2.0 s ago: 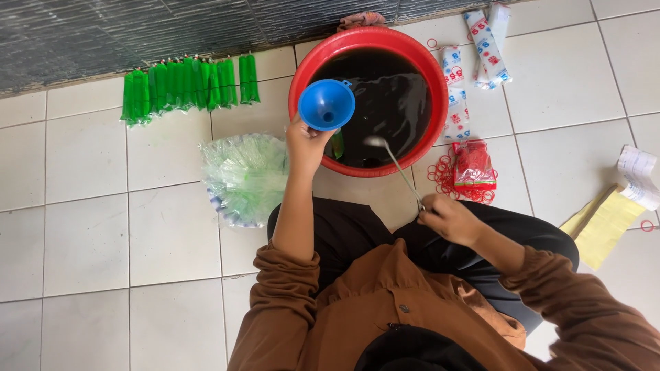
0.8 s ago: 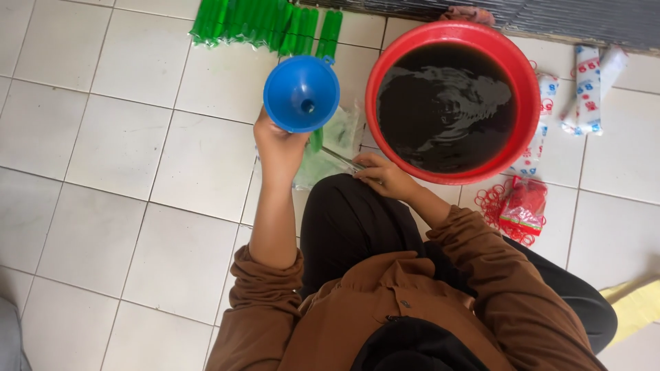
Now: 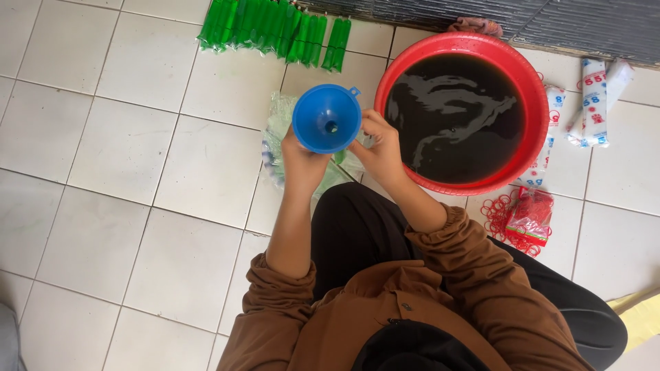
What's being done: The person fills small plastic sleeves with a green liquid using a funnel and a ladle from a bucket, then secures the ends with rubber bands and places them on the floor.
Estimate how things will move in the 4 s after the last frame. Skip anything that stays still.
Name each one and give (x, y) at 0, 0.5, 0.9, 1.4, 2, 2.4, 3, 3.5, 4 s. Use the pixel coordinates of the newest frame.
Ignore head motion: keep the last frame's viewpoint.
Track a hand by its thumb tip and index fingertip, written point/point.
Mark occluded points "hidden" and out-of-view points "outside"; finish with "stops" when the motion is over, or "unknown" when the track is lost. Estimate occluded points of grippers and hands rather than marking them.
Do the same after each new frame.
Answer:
blue plastic funnel: (327, 118) (346, 116) (318, 114) (312, 152) (322, 149) stops
plastic sleeve of green liquid: (339, 156) (363, 154) (377, 147) (389, 175) (470, 207) (514, 220) (510, 212) (511, 221) (510, 223)
left hand: (334, 131)/(324, 122) (359, 125)/(349, 126) (341, 136)/(333, 131) (305, 157)/(296, 152) (472, 201)/(484, 190) (516, 220)/(512, 225) (512, 210)/(520, 207) (518, 221)/(522, 220) (516, 226)/(519, 223)
right hand: (337, 135)/(338, 128) (361, 138)/(364, 139) (382, 138)/(385, 137) (395, 164)/(397, 162) (472, 201)/(477, 202) (547, 203)/(546, 202) (506, 207)/(500, 208) (510, 206)/(511, 205) (518, 214)/(522, 208)

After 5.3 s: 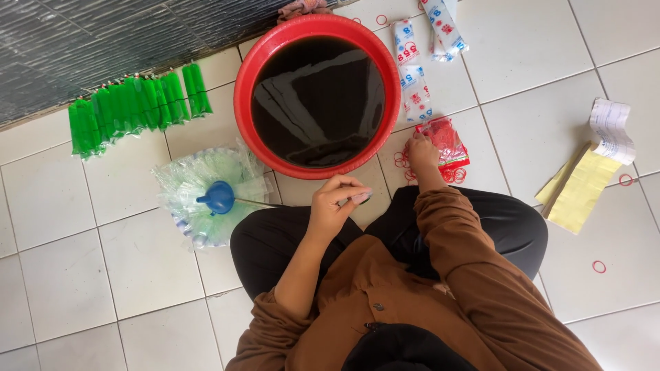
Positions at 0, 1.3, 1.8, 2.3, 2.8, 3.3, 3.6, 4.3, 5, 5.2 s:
plastic sleeve of green liquid: (362, 198) (356, 197) (336, 198) (332, 205) (332, 219) (294, 202) (303, 188) (273, 197) (301, 193) (303, 187)
red rubber band: hidden (352, 169) (346, 164) (340, 164) (340, 187) (339, 170) (330, 149) (313, 134) hidden hidden
left hand: (365, 193)/(370, 188) (354, 199)/(349, 187) (345, 188)/(341, 165) (336, 201)/(337, 190) (340, 222)/(336, 219) (301, 191)/(298, 194) (298, 170)/(295, 168) (303, 170)/(291, 167) (307, 178)/(296, 178) (300, 168)/(293, 167)
right hand: (412, 147)/(410, 148) (353, 185)/(354, 182) (347, 179)/(345, 175) (351, 166)/(340, 168) (351, 173)/(356, 165) (408, 133)/(413, 135) (397, 123)/(393, 116) (344, 121)/(339, 114) (294, 150)/(305, 143) (289, 139)/(293, 131)

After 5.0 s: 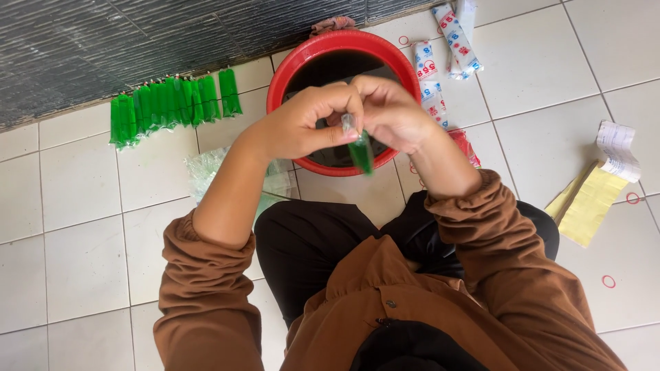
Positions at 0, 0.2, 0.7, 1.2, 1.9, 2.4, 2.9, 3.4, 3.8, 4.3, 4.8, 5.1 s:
plastic sleeve of green liquid: (359, 148) (359, 147) (362, 141) (347, 159) (407, 140) (406, 73) (428, 172) (301, 215) (297, 212) (335, 137) (386, 102) (356, 156)
red rubber band: hidden hidden hidden (358, 121) (365, 206) (363, 135) (338, 155) (344, 142) (354, 143) (358, 133) (354, 141) (372, 136)
left hand: (366, 135)/(356, 135) (358, 129)/(352, 128) (347, 124)/(347, 124) (355, 138)/(352, 139) (417, 191)/(409, 180) (367, 120)/(363, 110) (354, 140)/(346, 136) (332, 143)/(332, 140) (344, 150)/(344, 148) (339, 141)/(340, 140) (344, 151)/(347, 151) (367, 154)/(368, 152)
right hand: (348, 120)/(357, 116) (342, 113)/(345, 107) (345, 133)/(342, 117) (369, 113)/(377, 112) (375, 210)/(379, 216) (364, 186)/(362, 189) (341, 195)/(326, 199) (366, 146)/(358, 161) (378, 158)/(366, 163) (387, 135)/(388, 138) (376, 139)/(364, 147) (375, 119)/(384, 116)

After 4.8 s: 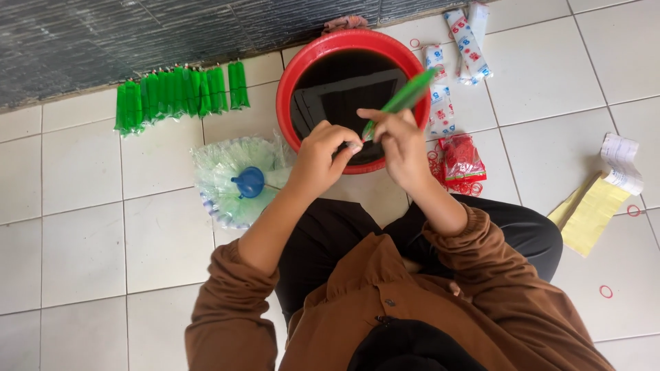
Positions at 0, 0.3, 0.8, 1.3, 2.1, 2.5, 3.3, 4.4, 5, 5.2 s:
plastic sleeve of green liquid: (403, 99) (370, 152) (373, 163) (363, 167) (307, 237) (302, 215) (308, 203) (317, 210) (327, 216) (317, 213)
red rubber band: (368, 137) (387, 133) (374, 154) (369, 167) hidden hidden hidden hidden hidden hidden
left hand: (357, 146)/(360, 146) (381, 150)/(382, 148) (372, 156)/(373, 152) (366, 161)/(369, 162) (297, 212)/(293, 219) (294, 214)/(300, 219) (298, 195)/(295, 179) (313, 193)/(286, 165) (309, 200)/(295, 159) (315, 204)/(289, 156)
right hand: (390, 137)/(377, 144) (390, 116)/(400, 113) (375, 162)/(396, 109) (360, 173)/(374, 135) (301, 224)/(301, 201) (301, 213)/(297, 213) (310, 200)/(308, 204) (317, 201)/(312, 201) (323, 206)/(320, 207) (322, 208)/(317, 208)

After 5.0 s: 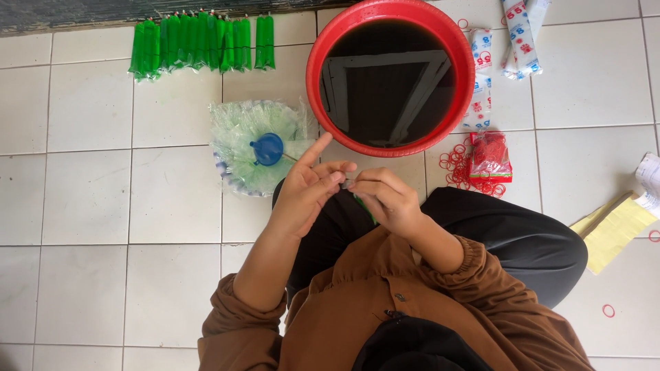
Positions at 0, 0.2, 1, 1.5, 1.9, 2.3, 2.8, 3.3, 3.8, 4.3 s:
plastic sleeve of green liquid: (357, 198) (347, 193) (371, 212) (377, 211) (366, 223) (368, 223) (391, 199) (383, 200) (371, 207) (391, 200)
red rubber band: hidden hidden (365, 194) (373, 194) (372, 202) (376, 203) (378, 193) (380, 183) (368, 206) (369, 201)
left hand: (341, 177)/(329, 131) (346, 182)/(325, 127) (358, 192)/(332, 127) (371, 196)/(343, 128) (364, 208)/(380, 179) (372, 205)/(383, 200) (374, 192)/(372, 192) (373, 195)/(378, 195) (367, 196)/(370, 207) (364, 183)/(364, 189)
right hand: (354, 187)/(350, 187) (353, 188)/(349, 187) (368, 196)/(374, 192) (370, 190)/(379, 184) (369, 199)/(374, 192) (375, 202)/(385, 191) (367, 200)/(374, 195) (382, 183)/(394, 186) (370, 211)/(381, 212) (371, 187)/(370, 197)

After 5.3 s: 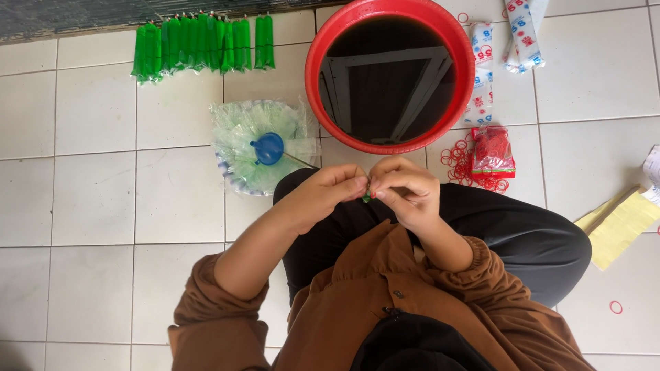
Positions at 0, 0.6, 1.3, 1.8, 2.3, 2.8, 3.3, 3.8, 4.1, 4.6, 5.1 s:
plastic sleeve of green liquid: (367, 196) (387, 190) (377, 183) (391, 193) (372, 166) (385, 166) (376, 190) (378, 200) (367, 204) (284, 162) (254, 87)
red rubber band: (368, 189) (374, 176) (380, 162) (358, 191) (372, 158) (389, 144) (378, 175) (377, 174) (364, 181) (255, 125) (239, 53)
left hand: (367, 178)/(362, 196) (362, 180)/(359, 188) (370, 178)/(366, 176) (362, 184)/(368, 190) (364, 164)/(364, 169) (380, 169)/(380, 173) (375, 170)/(390, 159) (380, 178)/(387, 157) (366, 179)/(365, 173) (277, 160)/(247, 110) (262, 88)/(249, 80)
right hand: (370, 191)/(370, 190) (364, 190)/(364, 193) (379, 162)/(379, 154) (366, 191)/(363, 192) (373, 167)/(371, 167) (385, 147)/(392, 142) (372, 183)/(388, 173) (379, 177)/(385, 174) (369, 179)/(367, 177) (301, 198)/(290, 184) (380, 119)/(375, 111)

